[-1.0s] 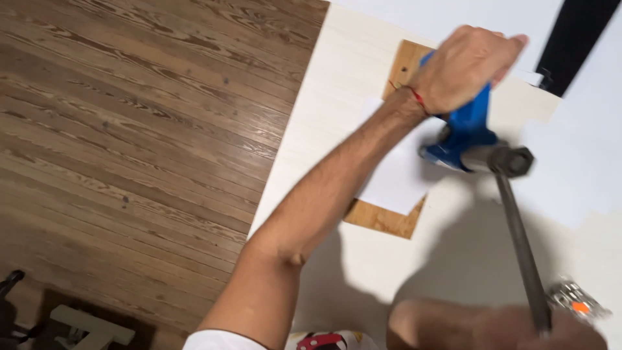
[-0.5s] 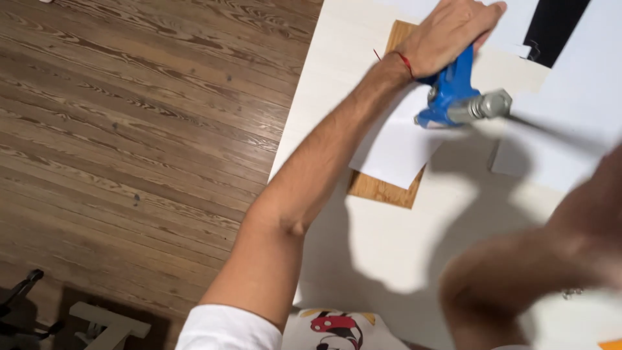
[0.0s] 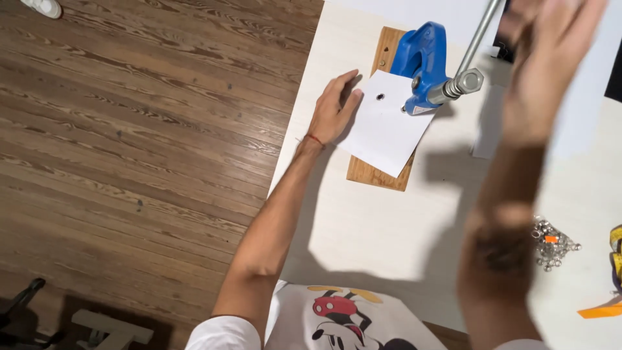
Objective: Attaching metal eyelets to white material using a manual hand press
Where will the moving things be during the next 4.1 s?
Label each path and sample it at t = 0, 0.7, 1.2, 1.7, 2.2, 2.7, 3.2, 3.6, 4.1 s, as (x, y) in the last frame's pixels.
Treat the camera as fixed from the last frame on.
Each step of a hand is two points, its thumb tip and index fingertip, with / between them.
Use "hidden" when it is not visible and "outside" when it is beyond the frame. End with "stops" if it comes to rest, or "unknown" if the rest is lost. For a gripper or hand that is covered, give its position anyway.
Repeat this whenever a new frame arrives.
white sheet with metal eyelets: (387, 122) (393, 175) (481, 266) (527, 308) (493, 289) stops
metal lever of the blue hand press: (491, 89) (465, 57) (465, 57) hidden hidden hidden hidden hidden hidden
left hand: (360, 92)/(357, 71) (361, 173)/(361, 156) (445, 257)/(449, 244) (509, 310)/(512, 295) (402, 284)/(410, 278) (408, 301)/(414, 279) (444, 299)/(454, 276) (441, 297)/(451, 278) (456, 306)/(461, 285)

